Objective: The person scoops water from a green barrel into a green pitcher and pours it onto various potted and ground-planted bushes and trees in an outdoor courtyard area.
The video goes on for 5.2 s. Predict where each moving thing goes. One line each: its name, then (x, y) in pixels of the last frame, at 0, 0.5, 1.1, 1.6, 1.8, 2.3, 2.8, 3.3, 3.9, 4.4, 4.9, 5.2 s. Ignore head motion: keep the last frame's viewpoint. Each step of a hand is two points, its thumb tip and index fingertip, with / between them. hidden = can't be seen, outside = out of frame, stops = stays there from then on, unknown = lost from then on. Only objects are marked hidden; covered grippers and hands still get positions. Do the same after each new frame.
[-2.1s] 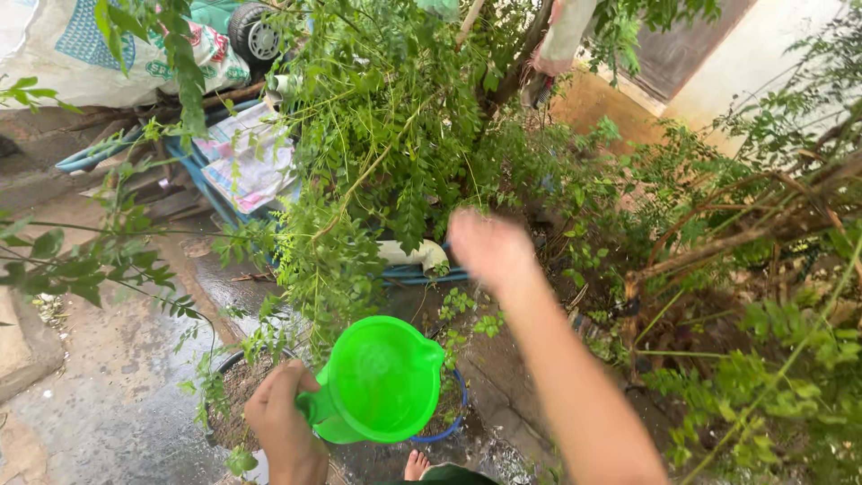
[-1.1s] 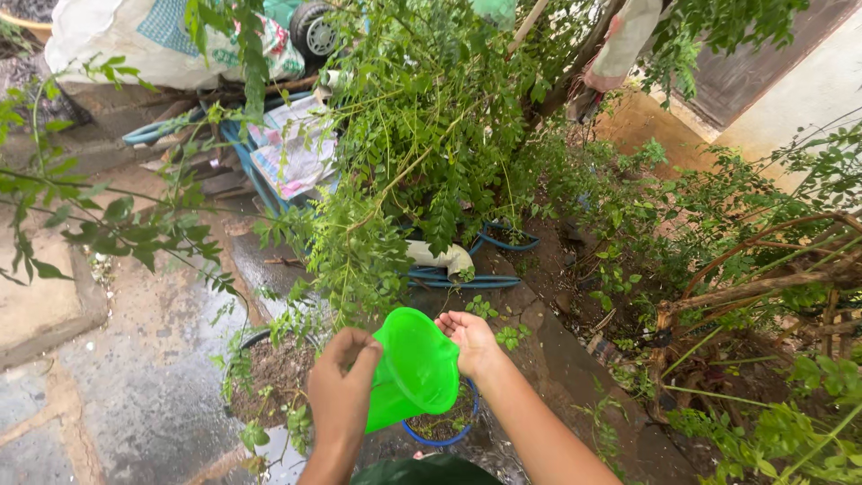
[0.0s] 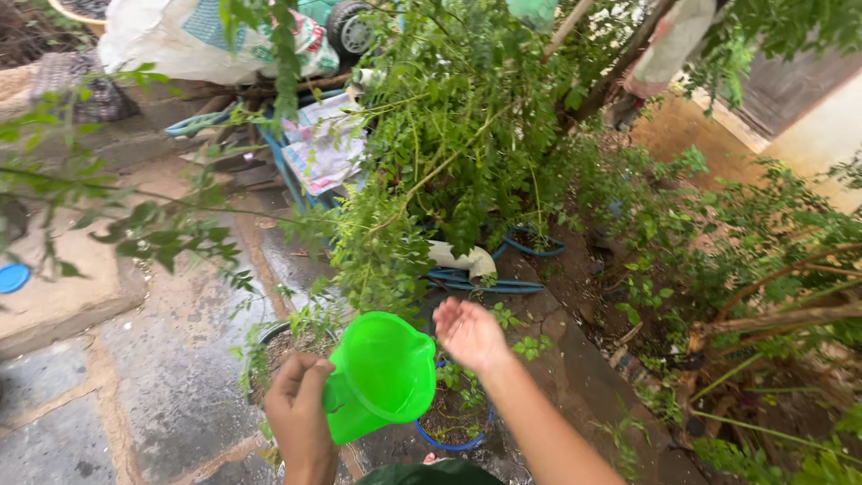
green plastic pitcher: (377, 376) (407, 381) (377, 371) (432, 381) (453, 381) (454, 365) (461, 363) (453, 379) (481, 384) (506, 388) (531, 390) (538, 390)
left hand: (321, 364)/(327, 367) (359, 369)/(361, 366) (313, 369)/(316, 363) (380, 362)/(378, 361) (435, 359)/(429, 355) (449, 351)/(459, 347) (364, 261)/(349, 255) (386, 290)/(365, 259) (493, 354)/(502, 351) (515, 359)/(511, 368) (549, 355)/(540, 352) (507, 352)/(494, 341)
right hand: (464, 303)/(453, 302) (460, 338)/(456, 344) (447, 293)/(441, 254) (469, 428)/(455, 419) (474, 424)/(467, 422) (476, 411)/(475, 413) (489, 411)/(480, 404) (482, 423)/(477, 421) (499, 433)/(489, 423) (514, 449)/(510, 439) (523, 444)/(517, 425) (532, 452)/(529, 432)

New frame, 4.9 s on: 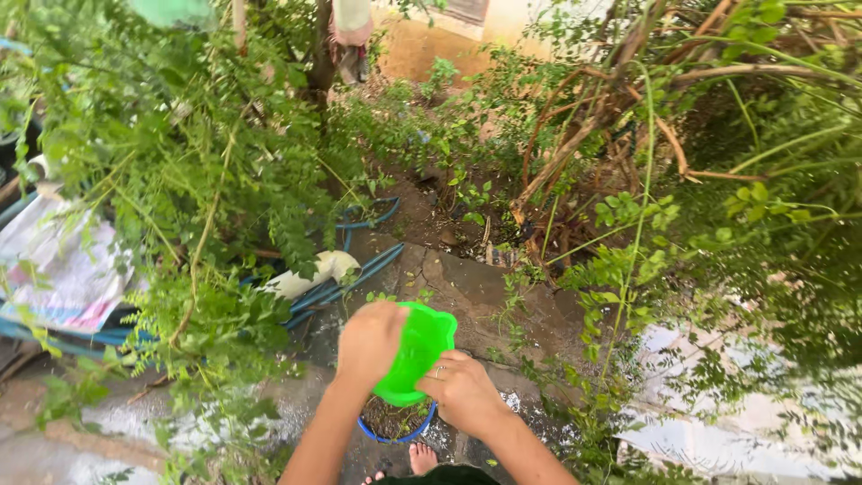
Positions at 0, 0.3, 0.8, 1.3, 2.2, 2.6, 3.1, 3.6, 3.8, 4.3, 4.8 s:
green plastic pitcher: (415, 350) (419, 345) (438, 361) (461, 343) (439, 338) (409, 383) (504, 329) (533, 250) (450, 340) (401, 391) (419, 399)
left hand: (405, 313)/(399, 315) (378, 335)/(367, 330) (403, 365)/(397, 372) (457, 306)/(442, 324) (418, 330)/(408, 346) (379, 392)/(373, 401) (499, 292)/(486, 311) (504, 240)/(498, 252) (430, 321)/(415, 326) (368, 387)/(365, 389) (407, 370)/(402, 379)
right hand: (439, 396)/(423, 389) (450, 395)/(435, 385) (471, 415)/(460, 406) (518, 356)/(503, 341) (471, 369)/(471, 329) (420, 445)/(415, 417) (533, 344)/(530, 335) (564, 335)/(573, 298) (536, 385)/(541, 353) (423, 468)/(421, 415) (435, 422)/(440, 416)

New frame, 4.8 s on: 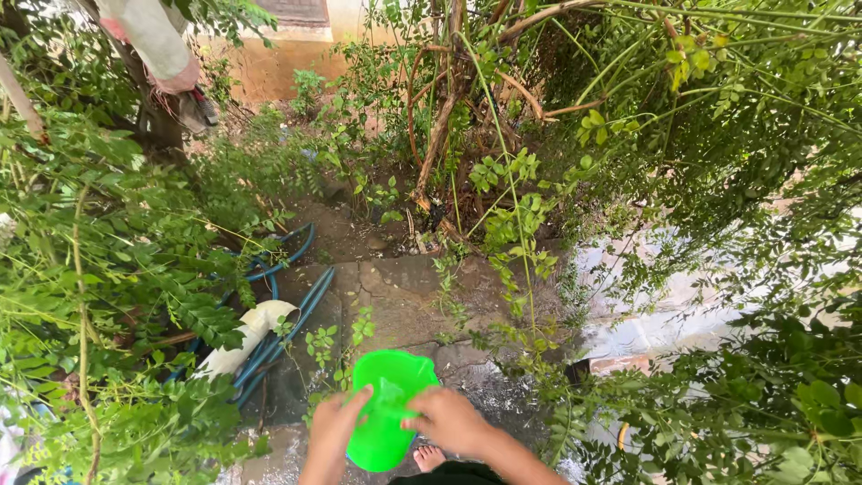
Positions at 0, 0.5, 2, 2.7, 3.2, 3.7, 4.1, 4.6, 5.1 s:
green plastic pitcher: (388, 407) (444, 205) (446, 282) (411, 341) (385, 392) (390, 416) (438, 321) (464, 200) (424, 332)
left hand: (368, 385)/(368, 394) (419, 209)/(415, 224) (441, 262)/(422, 270) (404, 331)/(388, 331) (372, 395)/(356, 391) (356, 411)/(358, 410) (348, 412)/(351, 415) (336, 413)/(337, 417) (332, 419)/(333, 422)
right hand: (408, 421)/(412, 414) (464, 238)/(458, 227) (478, 280)/(471, 276) (453, 330)/(448, 315) (413, 426)/(402, 395) (398, 441)/(397, 429) (440, 292)/(440, 290) (474, 210)/(463, 199) (433, 332)/(422, 320)

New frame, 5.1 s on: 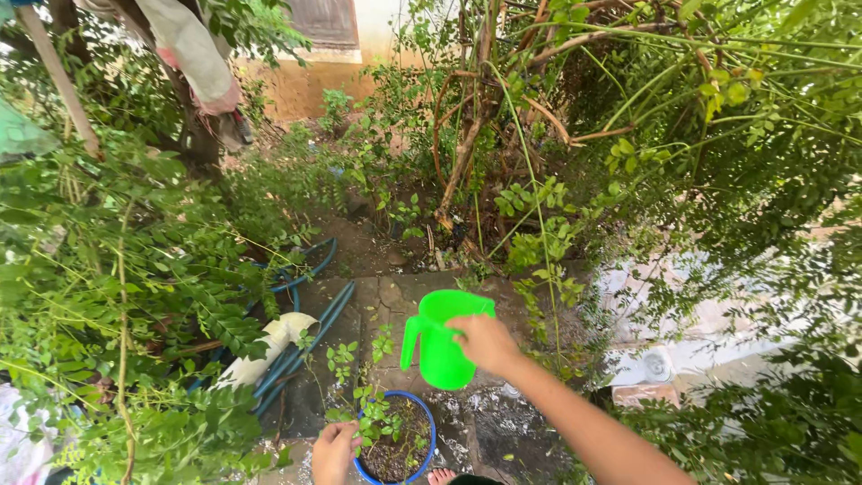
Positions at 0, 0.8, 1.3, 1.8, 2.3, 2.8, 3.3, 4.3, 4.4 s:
green plastic pitcher: (448, 338) (470, 245) (461, 333) (460, 345) (441, 388) (596, 67) (465, 266) (523, 92) (491, 145)
left hand: (355, 417)/(355, 420) (348, 437)/(348, 439) (351, 443)/(345, 440) (368, 366)/(359, 325) (374, 383)/(371, 336) (376, 393)/(369, 355) (376, 408)/(369, 371) (377, 424)/(370, 393) (375, 424)/(370, 395)
right hand: (458, 339)/(447, 327) (477, 232)/(467, 221) (469, 314)/(460, 306) (464, 348)/(457, 333) (451, 380)/(441, 366) (637, 22)/outside (485, 241)/(471, 228) (565, 62)/(553, 38) (530, 110)/(520, 88)

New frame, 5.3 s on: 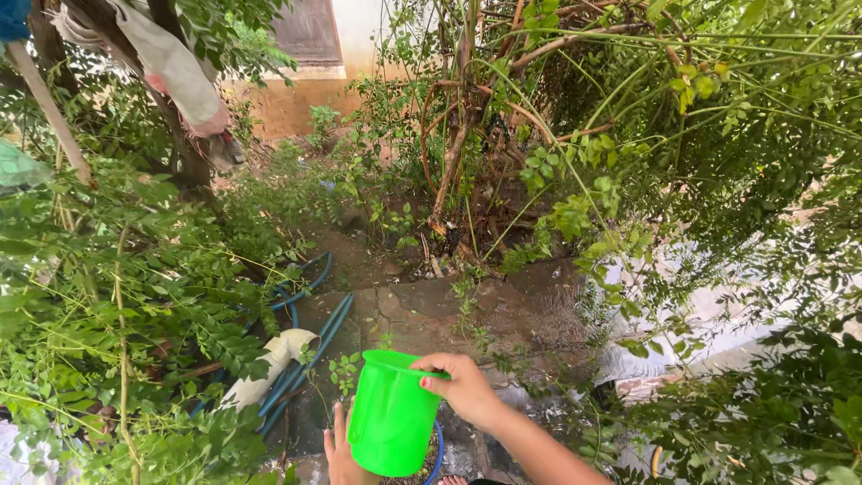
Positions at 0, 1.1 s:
green plastic pitcher: (393, 412) (363, 381)
left hand: (391, 444)/(377, 401) (387, 411)/(384, 384)

